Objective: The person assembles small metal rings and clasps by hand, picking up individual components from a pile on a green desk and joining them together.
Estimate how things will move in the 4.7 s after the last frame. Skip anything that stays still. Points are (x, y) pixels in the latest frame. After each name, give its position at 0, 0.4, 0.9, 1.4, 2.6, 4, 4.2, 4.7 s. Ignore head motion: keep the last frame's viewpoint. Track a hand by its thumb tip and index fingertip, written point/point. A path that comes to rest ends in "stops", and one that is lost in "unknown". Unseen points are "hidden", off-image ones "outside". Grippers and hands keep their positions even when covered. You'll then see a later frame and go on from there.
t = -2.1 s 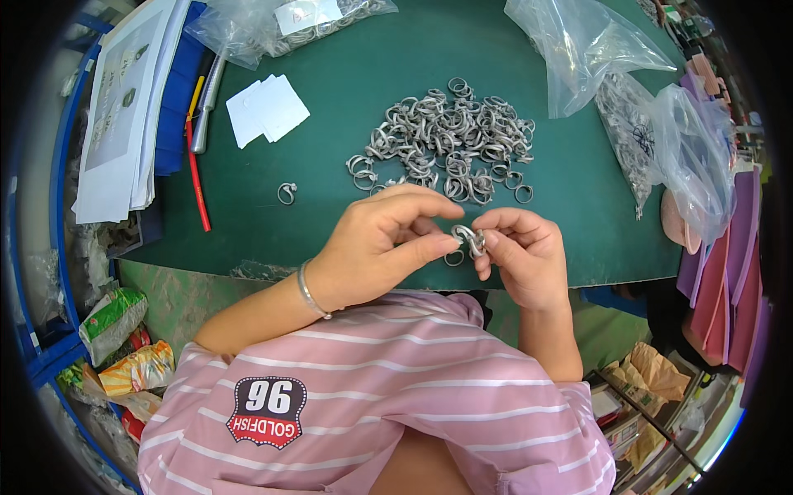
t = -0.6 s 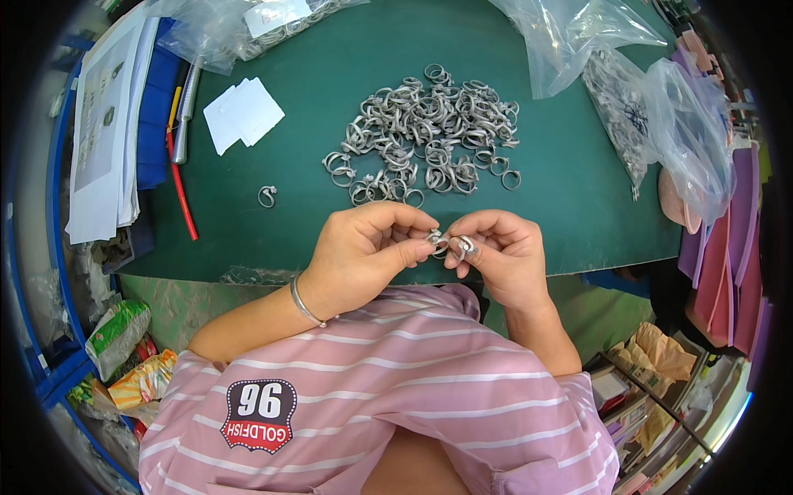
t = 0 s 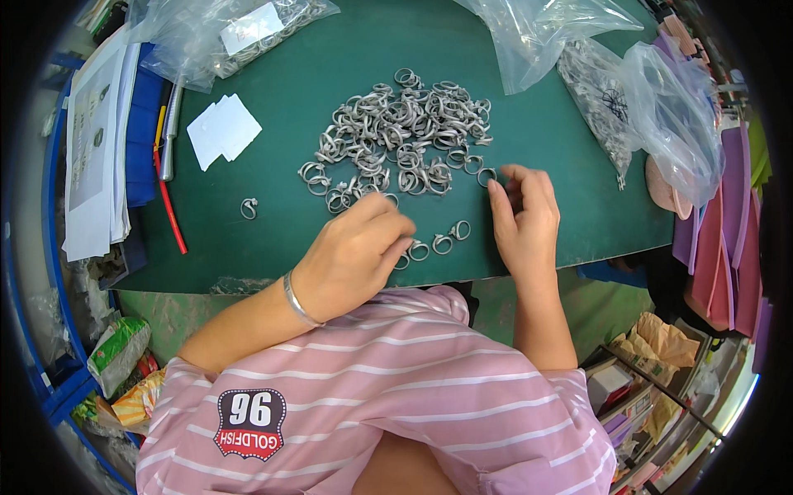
silver metal ring: (487, 177) (491, 210) (487, 224) (467, 227) (469, 228) hidden hidden hidden
silver metal ring: (472, 163) (469, 183) (463, 209) (426, 243) (421, 246) (421, 246) (421, 246) hidden
silver metal ring: hidden hidden hidden hidden (465, 187) (460, 204) (458, 206) (432, 219)
silver metal ring: hidden hidden hidden hidden hidden (357, 157) (387, 197) (406, 219)
left hand: (401, 242)/(408, 232) (466, 172)/(473, 161) (448, 207)/(449, 196) (414, 241)/(424, 233) (391, 170)/(396, 157) (354, 153)/(364, 146) (387, 190)/(384, 182) (397, 214)/(397, 210)
right hand: (498, 187)/(506, 175) (495, 205)/(500, 199) (481, 222)/(488, 212) (480, 224)/(477, 216) (467, 177)/(465, 170) (457, 195)/(454, 189) (453, 198)/(450, 189) (429, 216)/(429, 205)

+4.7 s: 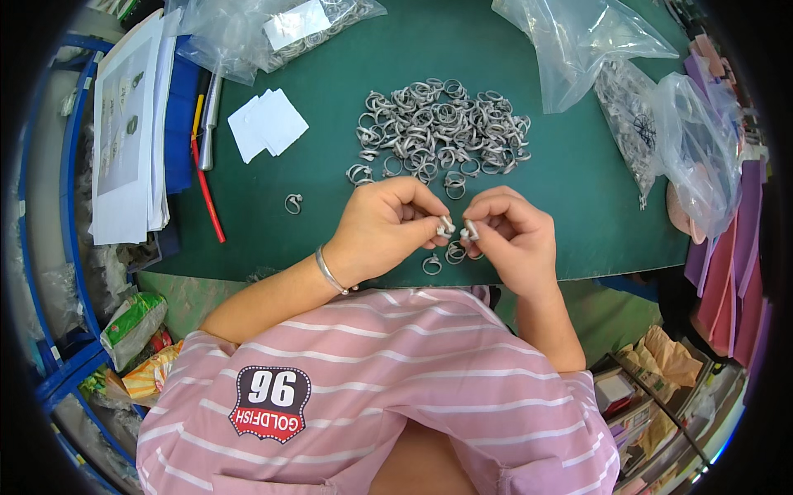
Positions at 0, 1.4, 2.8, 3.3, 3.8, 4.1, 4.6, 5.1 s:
silver metal ring: (470, 230) (475, 254) hidden hidden hidden hidden hidden hidden
silver metal ring: (445, 226) (463, 238) hidden hidden hidden hidden hidden hidden
silver metal ring: hidden (464, 209) (465, 248) (466, 239) hidden hidden hidden hidden
silver metal ring: hidden (493, 217) (479, 246) (482, 237) hidden hidden hidden hidden
silver metal ring: hidden hidden (382, 203) (382, 203) (385, 204) (386, 205) (392, 205) (349, 191)
silver metal ring: hidden hidden hidden hidden hidden (430, 183) (442, 193) (444, 194)
left hand: (438, 223)/(438, 219) (453, 210)/(456, 197) (457, 248)/(464, 219) (370, 172)/(368, 166) (382, 213)/(378, 198) (376, 209)/(376, 197) (380, 211)/(383, 198) (339, 192)/(341, 182)
right hand: (466, 227)/(468, 217) (493, 208)/(487, 198) (478, 236)/(473, 225) (483, 236)/(478, 220) (435, 198)/(440, 182) (431, 200)/(441, 186) (452, 195)/(459, 185) (456, 195)/(456, 185)

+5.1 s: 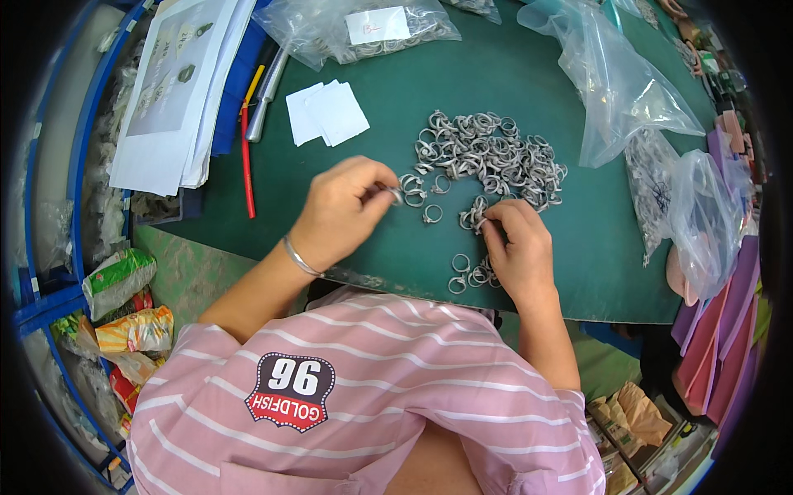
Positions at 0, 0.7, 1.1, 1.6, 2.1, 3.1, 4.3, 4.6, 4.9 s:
silver metal ring: (395, 196) (336, 196) (336, 196) (336, 196) hidden hidden hidden hidden hidden
silver metal ring: (480, 218) (502, 240) (512, 256) (504, 262) hidden hidden hidden hidden hidden
silver metal ring: hidden hidden hidden hidden (368, 185) (318, 186) stops
silver metal ring: hidden hidden hidden hidden hidden (470, 213) (441, 239) (452, 246) (455, 248)
silver metal ring: hidden hidden hidden hidden hidden hidden hidden (496, 194) (492, 232)
left hand: (385, 194)/(390, 185) (413, 222)/(424, 202) (425, 222)/(437, 210) (426, 236)/(444, 215) (361, 179)/(368, 172) (457, 211)/(461, 201) (441, 255)/(446, 229) (443, 251)/(440, 241) (446, 250)/(442, 242)
right hand: (490, 221)/(493, 212) (503, 235)/(503, 224) (512, 249)/(518, 243) (508, 225)/(510, 215) (496, 223)/(483, 201) (475, 231)/(480, 222) (491, 246)/(482, 233) (508, 197)/(507, 185) (499, 226)/(504, 219)

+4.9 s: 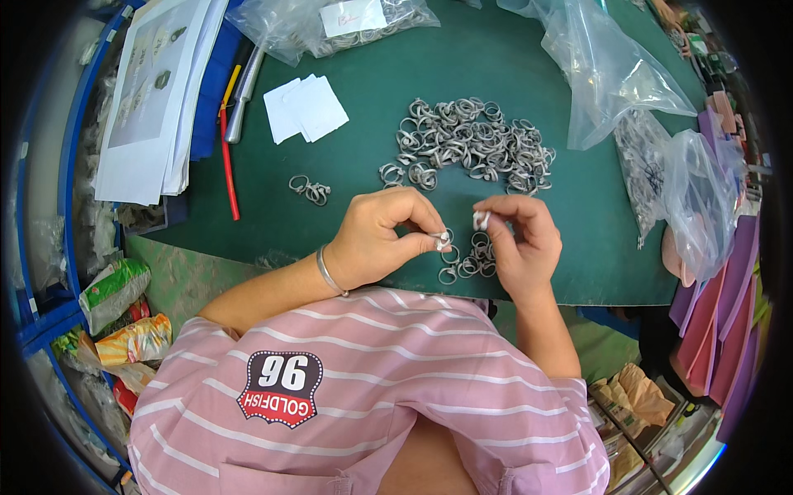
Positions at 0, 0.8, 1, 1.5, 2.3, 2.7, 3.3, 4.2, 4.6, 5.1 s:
silver metal ring: (442, 239) (447, 255) (449, 257) hidden hidden hidden hidden hidden hidden hidden
silver metal ring: hidden (490, 177) (497, 178) (507, 218) hidden hidden hidden hidden hidden hidden
silver metal ring: hidden hidden hidden hidden (488, 227) (486, 226) (476, 249) hidden hidden hidden
silver metal ring: hidden hidden hidden hidden (522, 188) (524, 189) (510, 201) (496, 220) (501, 222) (504, 244)
silver metal ring: hidden hidden hidden hidden hidden hidden (512, 189) (490, 215) (490, 218) (478, 234)
left hand: (434, 241)/(429, 234) (439, 260)/(441, 246) (443, 243)/(443, 227) (477, 200)/(489, 191) (471, 231)/(487, 200) (470, 231)/(486, 204) (467, 246)/(472, 234) (474, 223)/(490, 185) (472, 220)/(496, 195) (461, 230)/(475, 222)
right hand: (488, 214)/(493, 206) (498, 189)/(496, 178) (508, 178)/(506, 170) (507, 212)/(505, 204) (532, 187)/(538, 181) (527, 185)/(533, 181) (518, 187)/(515, 178) (488, 244)/(505, 224) (494, 239)/(530, 193) (499, 248)/(506, 229)

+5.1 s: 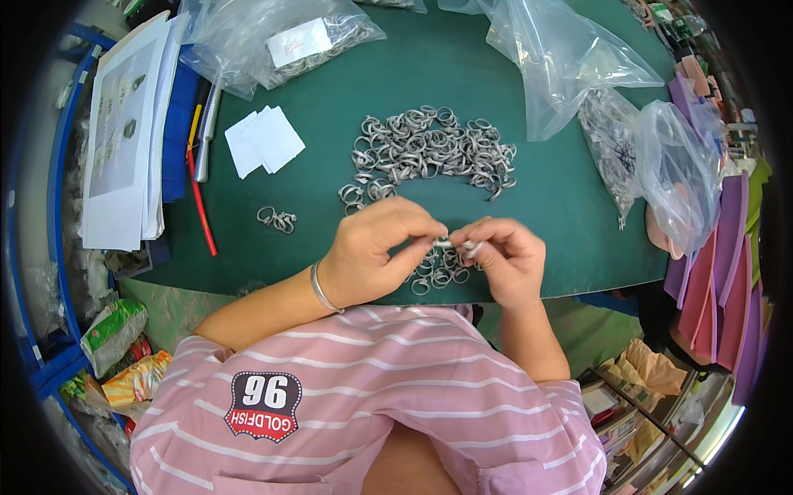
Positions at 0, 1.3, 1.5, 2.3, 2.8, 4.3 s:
silver metal ring: hidden (475, 218) (470, 222) (465, 239) (462, 238) hidden
silver metal ring: hidden (491, 228) (488, 231) (478, 239) (475, 237) hidden
left hand: (425, 240)/(436, 232) (466, 209)/(482, 203) (460, 224)/(475, 203) (461, 253)/(471, 225) (462, 253)/(460, 220) (463, 190)/(465, 185)
right hand: (467, 252)/(471, 233) (497, 246)/(505, 217) (489, 249)/(498, 221) (475, 256)/(483, 247) (471, 255)/(488, 236) (503, 228)/(489, 221)

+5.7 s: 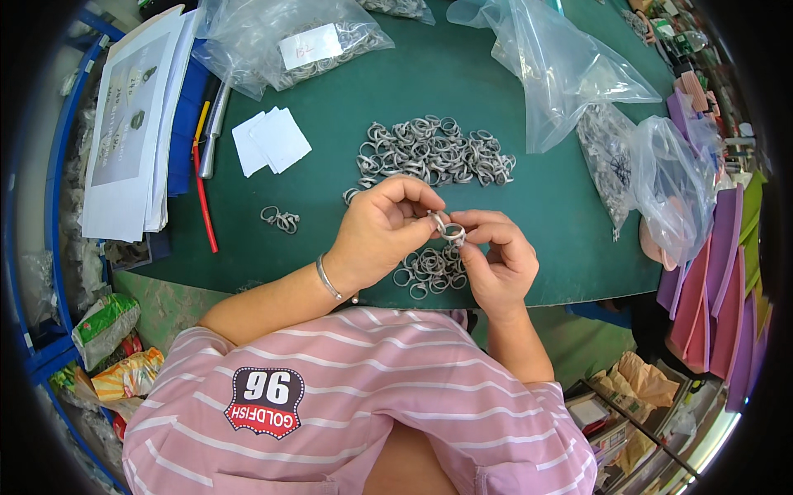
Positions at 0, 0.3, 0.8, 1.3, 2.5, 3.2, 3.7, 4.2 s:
silver metal ring: (454, 233) (443, 245) hidden hidden hidden hidden hidden hidden
silver metal ring: (437, 220) (435, 222) (389, 189) (384, 210) (418, 234) (420, 244) (423, 236) (415, 258)
silver metal ring: hidden hidden (408, 213) (413, 214) (424, 230) (436, 244) (469, 218) hidden
left hand: (435, 223)/(438, 204) (435, 218)/(436, 200) (388, 184)/(388, 169) (385, 199)/(389, 195) (419, 245)/(425, 226) (418, 245)/(420, 235) (405, 241)/(423, 217) (411, 262)/(419, 249)
right hand: (459, 238)/(470, 232) (449, 241)/(455, 231) (431, 216)/(428, 206) (426, 208)/(423, 200) (428, 248)/(438, 230) (435, 252)/(470, 209) (477, 223)/(466, 209) (429, 261)/(427, 247)

